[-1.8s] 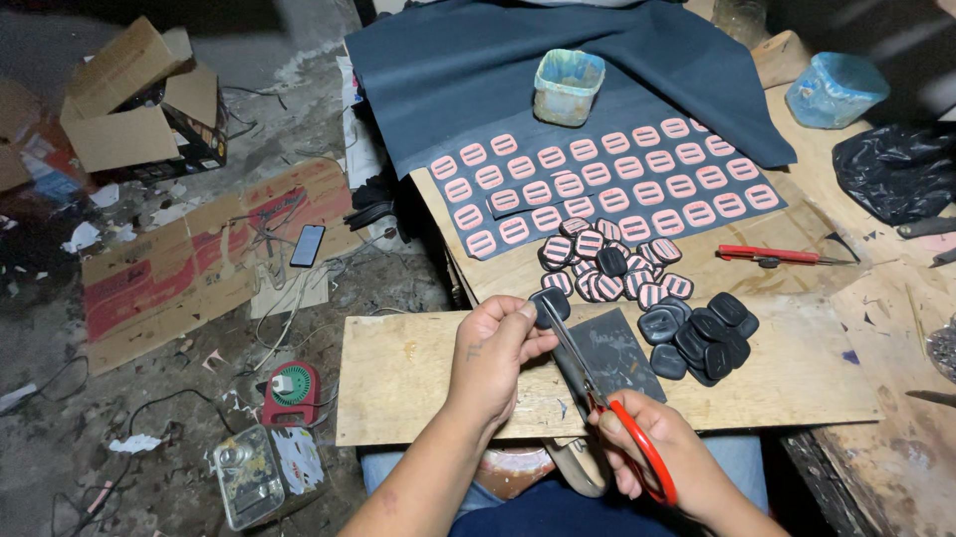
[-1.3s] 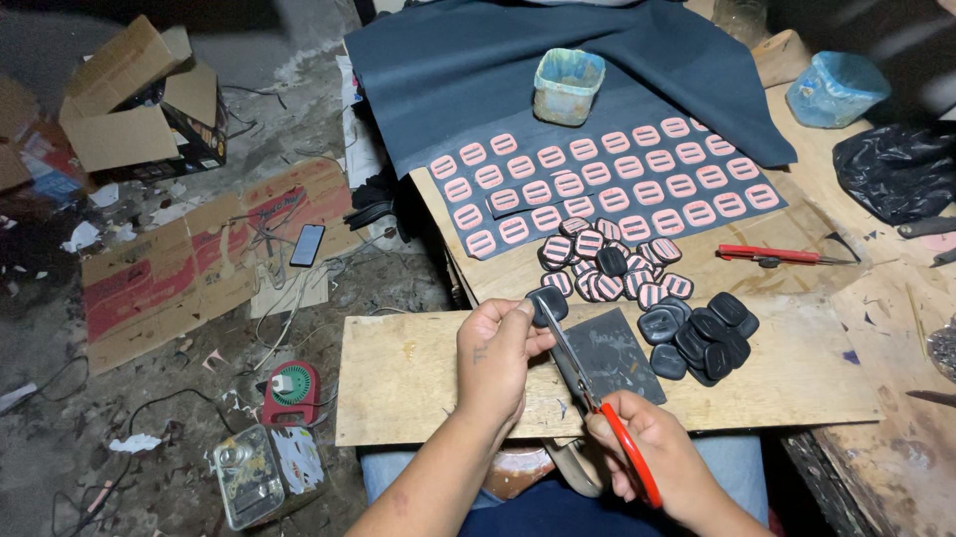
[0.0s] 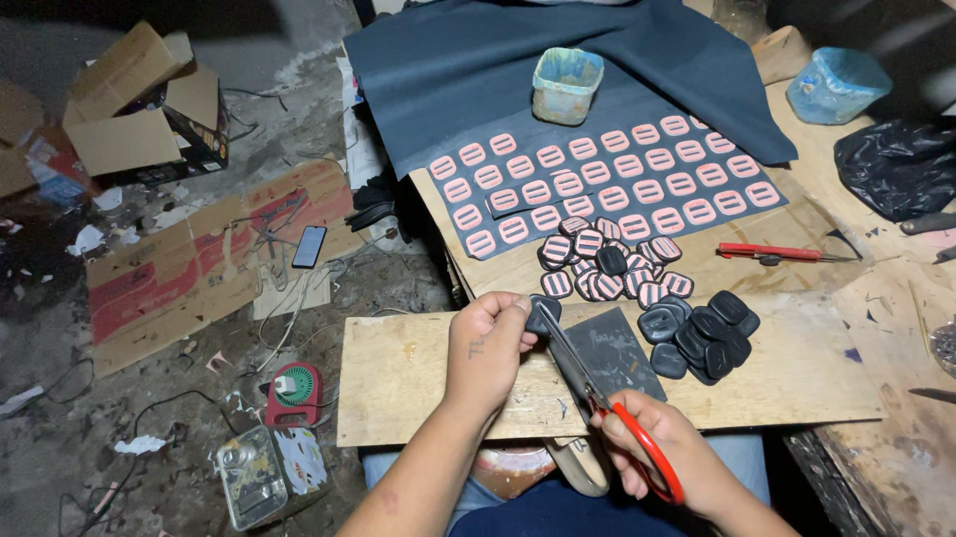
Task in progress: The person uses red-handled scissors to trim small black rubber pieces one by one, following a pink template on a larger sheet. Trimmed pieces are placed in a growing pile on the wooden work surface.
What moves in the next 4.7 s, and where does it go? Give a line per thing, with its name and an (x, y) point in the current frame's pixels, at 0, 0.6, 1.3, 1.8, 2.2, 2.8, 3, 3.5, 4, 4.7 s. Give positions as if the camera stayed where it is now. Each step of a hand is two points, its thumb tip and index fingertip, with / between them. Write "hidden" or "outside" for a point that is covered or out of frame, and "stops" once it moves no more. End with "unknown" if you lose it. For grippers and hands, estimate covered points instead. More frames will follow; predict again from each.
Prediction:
red-handled scissors: (603, 403) (605, 401) (596, 401) (598, 400) (601, 396) (599, 398) (601, 401) (604, 405) (604, 408) (743, 309)
left hand: (525, 301)/(534, 309) (529, 309)/(522, 298) (533, 315)/(530, 311) (533, 315)/(531, 314) (530, 313)/(527, 312) (537, 313)/(529, 320) (538, 315)/(531, 320) (536, 319)/(528, 321) (534, 316)/(529, 319) (596, 279)/(602, 263)
right hand: (606, 418)/(598, 429) (610, 422)/(600, 428) (588, 432)/(608, 423) (594, 429)/(608, 418) (597, 430)/(614, 413) (588, 418)/(595, 412) (601, 423)/(601, 430) (602, 418)/(604, 434) (603, 432)/(610, 441) (724, 346)/(752, 336)

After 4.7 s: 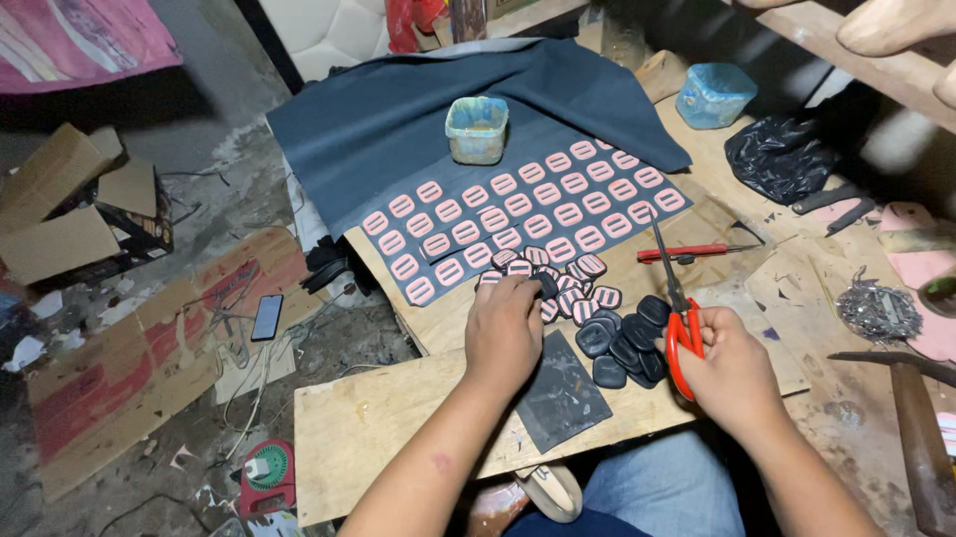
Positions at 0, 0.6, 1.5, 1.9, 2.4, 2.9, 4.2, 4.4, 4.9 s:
red-handled scissors: (680, 306) (614, 385) (587, 411) stops
small black rubber piece: (544, 283) (534, 301) (506, 338) (504, 344) (505, 332) (504, 339) (502, 335) (499, 342) (498, 347)
left hand: (537, 303)/(539, 288) (525, 299)/(529, 287) (488, 323)/(502, 338) (490, 327)/(501, 346) (495, 336)/(498, 332) (486, 331)/(501, 339) (494, 344)/(494, 328) (478, 331)/(491, 335) (481, 330)/(493, 345)
right hand: (670, 344)/(694, 330) (636, 409)/(605, 408) (591, 435)/(594, 439) (599, 433)/(599, 445) (600, 423)/(588, 439) (598, 419)/(586, 441) (593, 429)/(581, 446) (593, 434)/(587, 445) (591, 438)/(599, 442)

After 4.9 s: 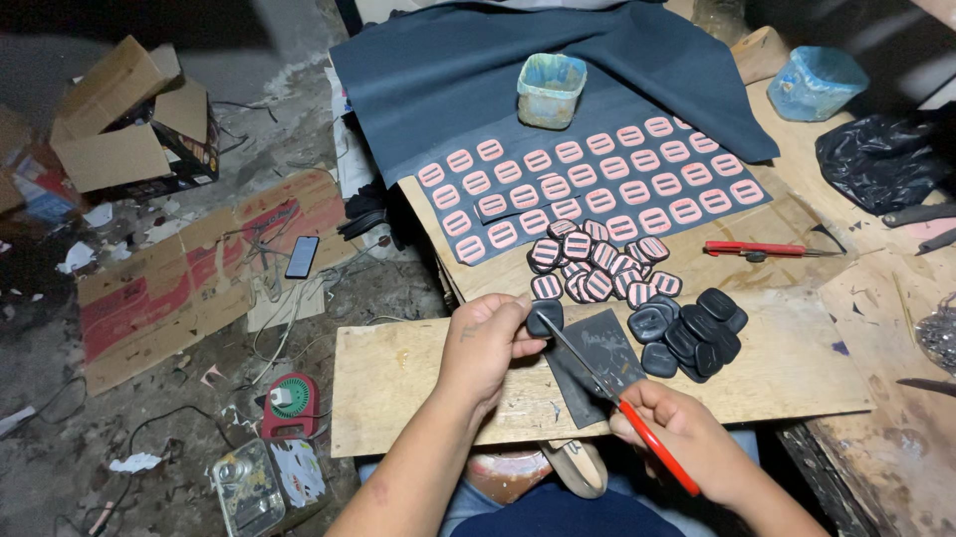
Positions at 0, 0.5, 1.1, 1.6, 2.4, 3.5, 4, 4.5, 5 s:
red-handled scissors: (617, 398) (615, 399) (616, 398) (614, 400) (616, 421) (699, 371) (648, 387) (608, 416) (613, 414)
small black rubber piece: (544, 318) (540, 316) (545, 307) (546, 313) (564, 317) hidden (689, 325) stops
small black rubber piece: hidden hidden hidden hidden hidden (647, 281) (572, 314) (545, 325) (545, 326)
left hand: (526, 299)/(536, 315) (525, 296)/(533, 308) (525, 299)/(539, 308) (529, 305)/(541, 317) (554, 320)/(557, 304) (623, 298)/(657, 280) (563, 322)/(567, 308) (531, 322)/(524, 310) (528, 320)/(536, 313)
right hand: (619, 423)/(625, 427) (625, 420)/(626, 428) (633, 410)/(612, 427) (619, 415)/(620, 429) (640, 445)/(612, 449) (729, 393)/(668, 392) (670, 402)/(629, 413) (622, 429)/(602, 445) (626, 422)/(607, 444)

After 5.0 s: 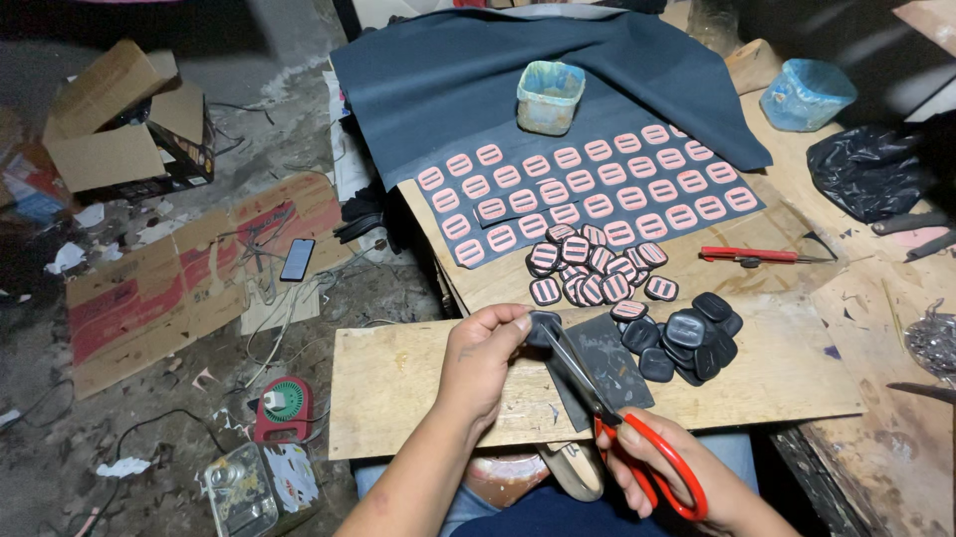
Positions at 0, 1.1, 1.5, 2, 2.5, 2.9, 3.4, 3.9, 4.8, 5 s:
left hand: (526, 323)/(534, 316) (526, 330)/(527, 307) (523, 316)/(533, 328) (520, 316)/(535, 335) (523, 318)/(533, 337) (530, 327)/(531, 317) (516, 318)/(523, 321) (520, 321)/(526, 329) (521, 326)/(517, 311) (519, 317)/(530, 323)
right hand: (623, 426)/(603, 447) (619, 433)/(602, 441) (618, 433)/(603, 449) (616, 433)/(610, 445) (608, 440)/(622, 452) (623, 424)/(602, 442) (622, 423)/(599, 444) (610, 427)/(600, 442) stops

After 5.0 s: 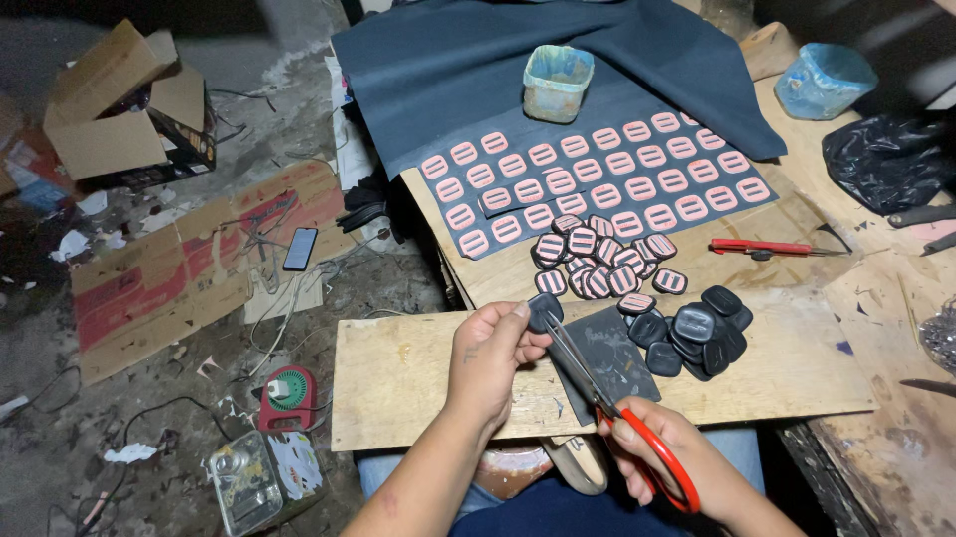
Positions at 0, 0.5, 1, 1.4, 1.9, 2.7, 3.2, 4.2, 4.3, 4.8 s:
red-handled scissors: (608, 407) (607, 408) (605, 410) (604, 420) (610, 409) (613, 411) (621, 401) (725, 329) (725, 331) (769, 329)
pile of black rubber pieces: (693, 331) (693, 331) (693, 331) (693, 331) (693, 331) (693, 331) (693, 331) (693, 331) (689, 331) (731, 311)
left hand: (524, 309)/(535, 315) (527, 311)/(535, 324) (524, 310)/(536, 321) (518, 305)/(525, 312) (527, 313)/(533, 310) (524, 305)/(537, 322) (520, 302)/(533, 317) (649, 376)/(634, 337) (653, 373)/(640, 334) (697, 357)/(696, 337)
right hand: (615, 424)/(605, 435) (612, 422)/(607, 438) (608, 420)/(607, 439) (601, 440)/(608, 444) (613, 428)/(603, 433) (611, 437)/(618, 438) (608, 437)/(628, 429) (713, 372)/(748, 357) (711, 375)/(742, 362) (732, 357)/(760, 344)

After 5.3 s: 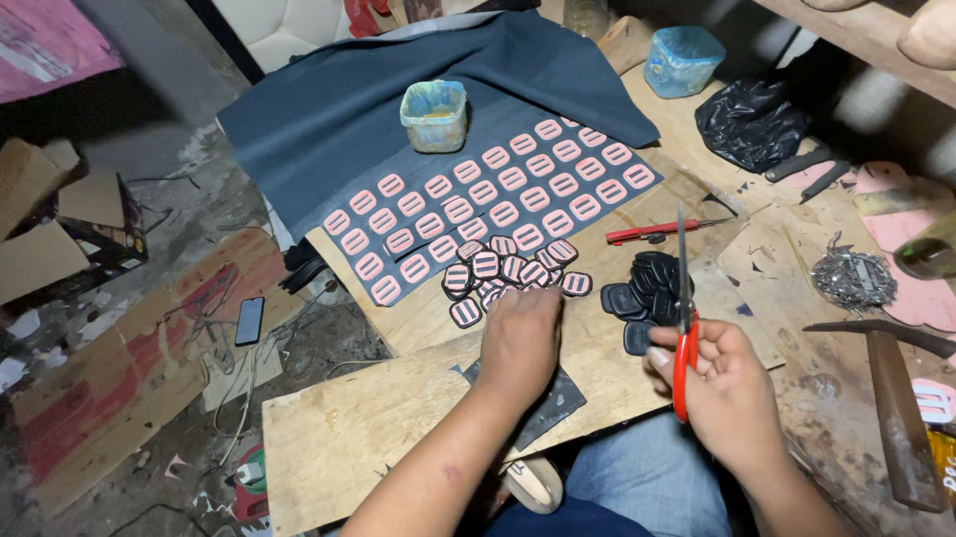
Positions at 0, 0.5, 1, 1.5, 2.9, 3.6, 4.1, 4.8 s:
red-handled scissors: (686, 321) (569, 413) (625, 353) (711, 272) (567, 417) stops
small black rubber piece with pink template: (544, 298) (470, 335) (592, 388) hidden hidden hidden hidden hidden
small black rubber piece with pink template: (577, 283) (577, 283) (577, 283) (579, 280) (475, 350) (470, 358) stops
left hand: (553, 311)/(559, 298) (472, 332)/(466, 316) (585, 380)/(588, 368) (592, 304)/(586, 283) (464, 343)/(464, 334) (459, 348)/(453, 334) (458, 352)/(454, 338) (453, 345)/(466, 352)
right hand: (663, 359)/(681, 333) (587, 430)/(565, 441) (606, 395)/(621, 365) (686, 309)/(714, 282) (585, 429)/(570, 440) (571, 435)/(570, 448) (570, 442)/(582, 452) (578, 430)/(567, 452)

